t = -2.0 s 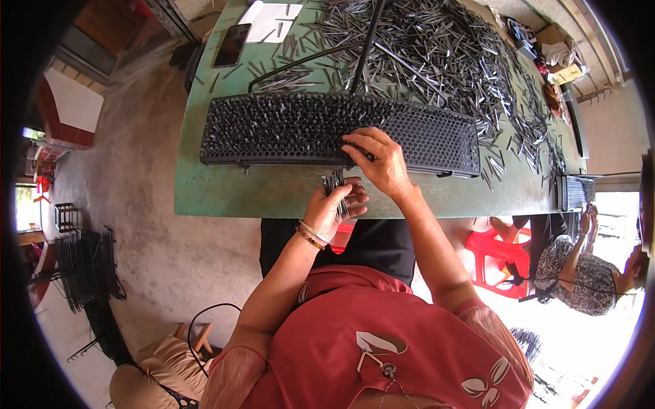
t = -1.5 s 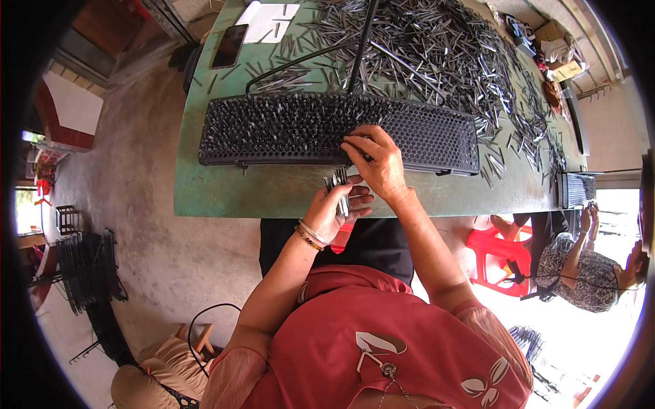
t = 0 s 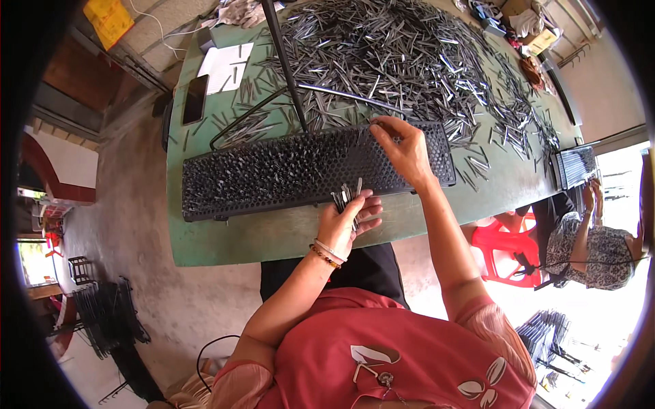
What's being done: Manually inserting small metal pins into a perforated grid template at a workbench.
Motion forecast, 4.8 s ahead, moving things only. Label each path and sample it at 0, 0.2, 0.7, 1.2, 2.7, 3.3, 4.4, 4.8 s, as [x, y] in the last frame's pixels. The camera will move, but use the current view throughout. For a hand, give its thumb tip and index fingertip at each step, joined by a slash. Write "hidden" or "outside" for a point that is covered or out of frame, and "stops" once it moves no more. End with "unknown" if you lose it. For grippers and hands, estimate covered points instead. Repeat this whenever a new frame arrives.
right hand: [376, 132]/[376, 123] [369, 129]/[368, 119] [371, 132]/[367, 122] [372, 168]/[364, 160] [378, 132]/[373, 121] [376, 139]/[375, 125] [374, 130]/[374, 119] [371, 130]/[369, 118]

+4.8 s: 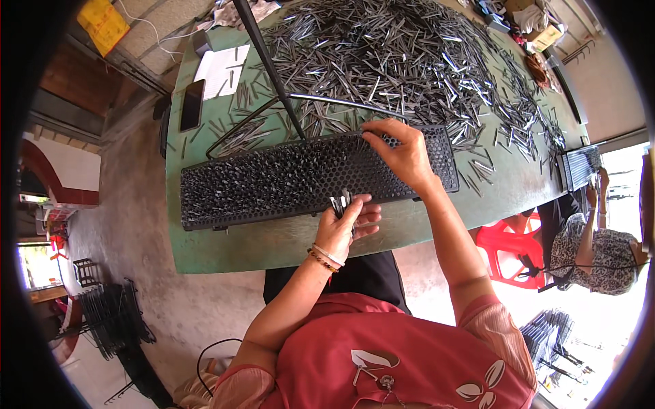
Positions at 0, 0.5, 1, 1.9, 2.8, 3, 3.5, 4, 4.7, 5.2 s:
black perforated grid template with handle: [319, 174] [319, 174] [319, 174] [319, 174] [319, 174] [319, 174] [319, 174] [301, 176] [270, 194] [270, 194]
small bundle of metal pins: [342, 206] [338, 195] [345, 202] [346, 207] [324, 219] [311, 227] [321, 231] [305, 235] [297, 246] [300, 238]
left hand: [358, 200]/[368, 198] [358, 188]/[360, 186] [362, 197]/[366, 191] [364, 204]/[370, 201] [338, 217]/[347, 215] [325, 222]/[333, 217] [323, 219]/[326, 213] [308, 225]/[313, 220] [303, 244]/[316, 241] [314, 231]/[326, 231]
right hand: [370, 137]/[369, 124] [368, 163]/[364, 150] [371, 141]/[368, 128] [362, 152]/[358, 141] [361, 137]/[362, 125] [360, 142]/[359, 131] [419, 129]/[422, 121] [427, 150]/[438, 143] [307, 231]/[307, 225] [314, 221]/[318, 223]

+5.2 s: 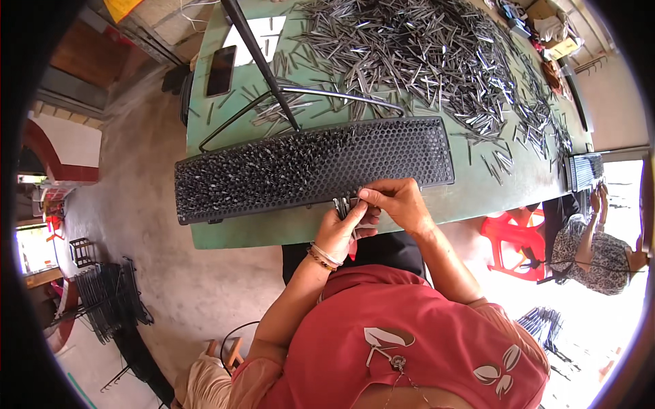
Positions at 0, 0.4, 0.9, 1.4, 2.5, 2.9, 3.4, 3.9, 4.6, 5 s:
small bundle of metal pins: [345, 211] [350, 204] [357, 206] [356, 209] [360, 203] [356, 200] [362, 206] [363, 205] [366, 204] [365, 196]
left hand: [361, 203]/[371, 205] [362, 194]/[374, 195] [365, 201]/[377, 198] [366, 204]/[374, 202] [367, 198]/[377, 195] [364, 192]/[374, 188] [371, 197]/[382, 196] [372, 200]/[384, 197] [378, 199]/[389, 196] [377, 193]/[388, 192]
right hand: [363, 193]/[364, 196] [377, 179]/[375, 179] [369, 123]/[368, 115] [367, 127]/[367, 119] [365, 135]/[361, 126] [368, 169]/[367, 164] [383, 124]/[382, 116] [377, 134]/[374, 125] [373, 186]/[372, 182] [380, 183]/[380, 183]

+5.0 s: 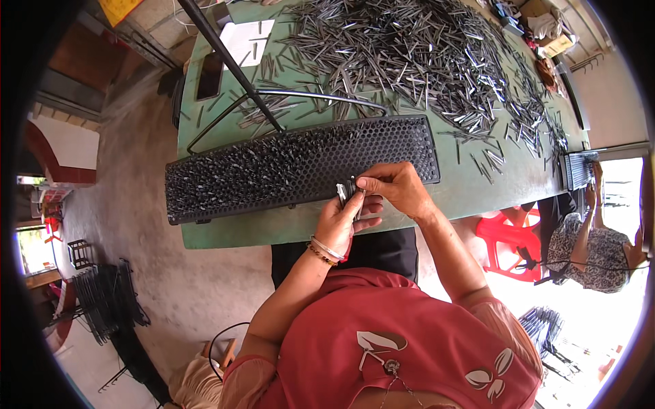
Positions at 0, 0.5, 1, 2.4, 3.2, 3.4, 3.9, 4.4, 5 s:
small bundle of metal pins: [347, 195] [347, 183] [354, 192] [358, 198] [361, 193] [362, 198] [361, 197] [363, 194] [363, 185]
left hand: [359, 192]/[370, 191] [359, 180]/[370, 182] [365, 190]/[377, 192] [367, 203]/[375, 199] [370, 191]/[379, 188] [373, 201]/[382, 199] [369, 199]/[378, 198] [371, 197]/[380, 196] [374, 186]/[383, 181]
right hand: [362, 182]/[362, 182] [379, 152]/[375, 149] [369, 120]/[367, 113] [366, 131]/[366, 119] [383, 123]/[383, 116] [377, 122]/[377, 113] [377, 128]/[377, 118] [376, 130]/[376, 122] [376, 175]/[376, 173]

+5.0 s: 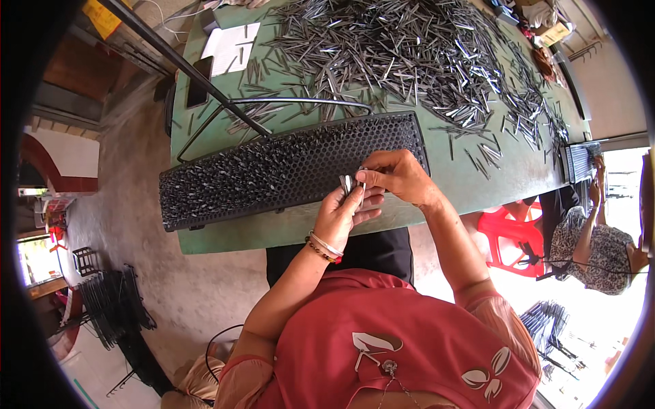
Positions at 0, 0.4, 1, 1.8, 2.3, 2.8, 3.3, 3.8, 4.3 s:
small bundle of metal pins: [349, 187] [356, 197] [351, 202] [359, 191] [362, 185] [363, 191] [366, 193] [368, 184] hidden
left hand: [360, 188]/[370, 183] [363, 193]/[376, 191] [356, 203]/[365, 203] [363, 193]/[377, 190] [367, 186]/[380, 185] [370, 193]/[384, 193] [372, 195]/[386, 195] [376, 185]/[391, 185] [372, 130]/[376, 124]
right hand: [361, 177]/[362, 174] [380, 122]/[381, 114] [377, 122]/[378, 114] [372, 141]/[372, 129] [382, 164]/[377, 163] [388, 119]/[388, 111] [385, 126]/[384, 118] [388, 130]/[389, 119] [412, 113]/[411, 107]

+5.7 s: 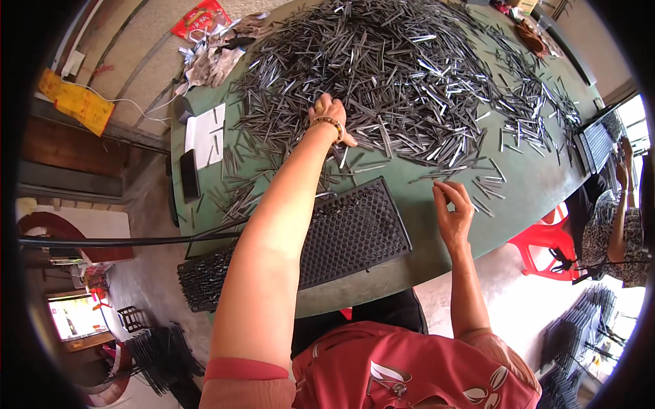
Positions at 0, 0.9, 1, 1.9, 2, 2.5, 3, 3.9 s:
large bundle of metal pins: hidden hidden hidden [335, 92] [336, 81] [330, 83] [350, 235] [331, 289]
left hand: [352, 146]/[333, 104] [348, 139]/[341, 124] [348, 139]/[338, 125] [354, 95]/[344, 91] [355, 91]/[344, 88] [346, 73]/[345, 78] [376, 241]/[375, 236] [346, 284]/[341, 281]
right hand: [437, 191]/[438, 184] [439, 190]/[441, 185] [439, 191]/[441, 185] [439, 191]/[440, 185] [439, 190]/[440, 185] [442, 190]/[442, 185] [376, 211]/[373, 210] [373, 190]/[371, 176]

